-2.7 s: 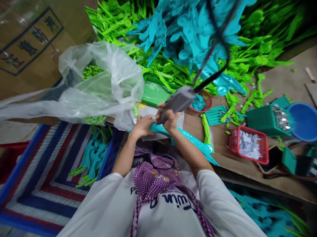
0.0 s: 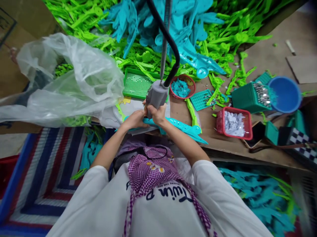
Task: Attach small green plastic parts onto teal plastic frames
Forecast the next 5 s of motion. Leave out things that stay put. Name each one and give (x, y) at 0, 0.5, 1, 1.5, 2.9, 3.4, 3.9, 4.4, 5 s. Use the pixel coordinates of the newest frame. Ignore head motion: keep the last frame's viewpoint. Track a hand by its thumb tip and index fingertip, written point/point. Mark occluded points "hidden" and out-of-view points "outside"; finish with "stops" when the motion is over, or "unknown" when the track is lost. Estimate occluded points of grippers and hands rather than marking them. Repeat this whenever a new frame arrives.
grey electric screwdriver: hidden hidden (135, 38) (136, 43) (251, 112) (220, 112) (215, 110) (156, 43) (156, 46)

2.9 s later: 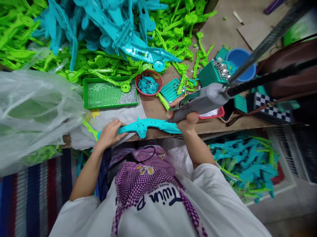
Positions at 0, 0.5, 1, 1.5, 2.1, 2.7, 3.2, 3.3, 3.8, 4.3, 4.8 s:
grey electric screwdriver: (201, 103) (180, 106) (174, 106) (97, 50) (100, 52) (139, 31) (211, 103) (205, 101) (196, 99) (193, 102) (111, 51)
teal toy bow frame with green limbs: (142, 126) (141, 126) (141, 127) (136, 128) (134, 127) (139, 127) (140, 125) (140, 125) (140, 125) (141, 125) (139, 128)
right hand: (191, 116)/(167, 104) (174, 115)/(164, 111) (171, 116)/(163, 111) (82, 50)/(89, 61) (91, 52)/(95, 65) (133, 39)/(117, 48) (206, 114)/(185, 107) (200, 109)/(181, 107) (186, 105)/(177, 110) (189, 111)/(178, 111) (101, 53)/(101, 65)

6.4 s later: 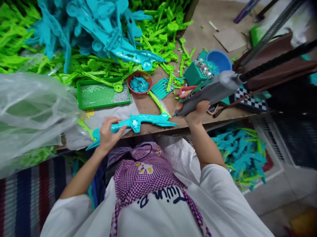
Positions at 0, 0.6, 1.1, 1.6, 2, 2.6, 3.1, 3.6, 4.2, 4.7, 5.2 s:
grey electric screwdriver: (208, 93) (205, 102) (195, 106) (192, 108) (171, 88) outside stops
teal toy bow frame with green limbs: (135, 122) (140, 123) (139, 123) (139, 123) (137, 128) (129, 130) (134, 141) (131, 142) (132, 137) (132, 134) (160, 127)
left hand: (129, 127)/(123, 120) (178, 121)/(178, 124) (178, 123)/(179, 124) (178, 123)/(177, 125) (182, 130)/(180, 131) (95, 145)/(86, 143) (93, 161)/(94, 156) (82, 164)/(88, 163) (67, 162)/(76, 161) (51, 167)/(65, 159) (124, 151)/(111, 143)
right hand: (207, 104)/(181, 99) (198, 110)/(179, 108) (189, 111)/(176, 113) (184, 112)/(174, 116) (162, 98)/(159, 104) (111, 123)/(113, 114) (115, 150)/(115, 155) (114, 150)/(113, 163) (145, 110)/(147, 103) (178, 93)/(183, 93) (214, 101)/(216, 105)

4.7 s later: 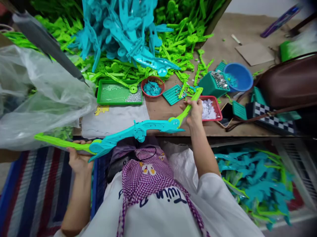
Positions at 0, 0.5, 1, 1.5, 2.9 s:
teal toy bow frame with green limbs: (140, 130) (166, 129) (156, 119) (157, 117) (150, 117)
left hand: (69, 146)/(80, 142) (129, 146)/(119, 137) (194, 136)/(188, 130) (196, 133)/(191, 127) (144, 122)/(143, 116)
right hand: (189, 99)/(194, 100) (226, 111)/(229, 116) (223, 109)/(227, 113) (235, 121)/(233, 124) (164, 122)/(163, 117)

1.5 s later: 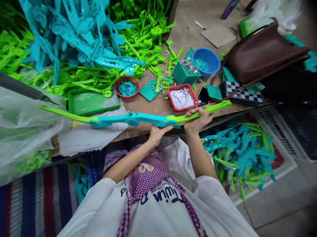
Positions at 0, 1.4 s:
teal toy bow frame with green limbs: (132, 119) (125, 121)
left hand: (174, 126)/(169, 121) (123, 127)/(121, 121)
right hand: (202, 107)/(202, 109) (143, 122)/(141, 117)

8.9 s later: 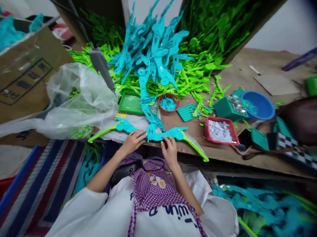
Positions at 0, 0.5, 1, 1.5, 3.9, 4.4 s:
teal toy bow frame with green limbs: (151, 135) (152, 127) (151, 132) stops
clear plastic bag of small green parts: (77, 102) (77, 102) (77, 102) (79, 101) (67, 110) (87, 110)
left hand: (145, 139)/(148, 134) (146, 138)/(148, 131) (135, 113)/(138, 105) (108, 106)/(107, 96) (99, 116)/(103, 114) (80, 124)/(79, 121)
right hand: (162, 140)/(162, 135) (249, 151)/(244, 149) (213, 143)/(211, 140) (191, 142)/(189, 140) (91, 124)/(91, 117) (93, 134)/(88, 127)

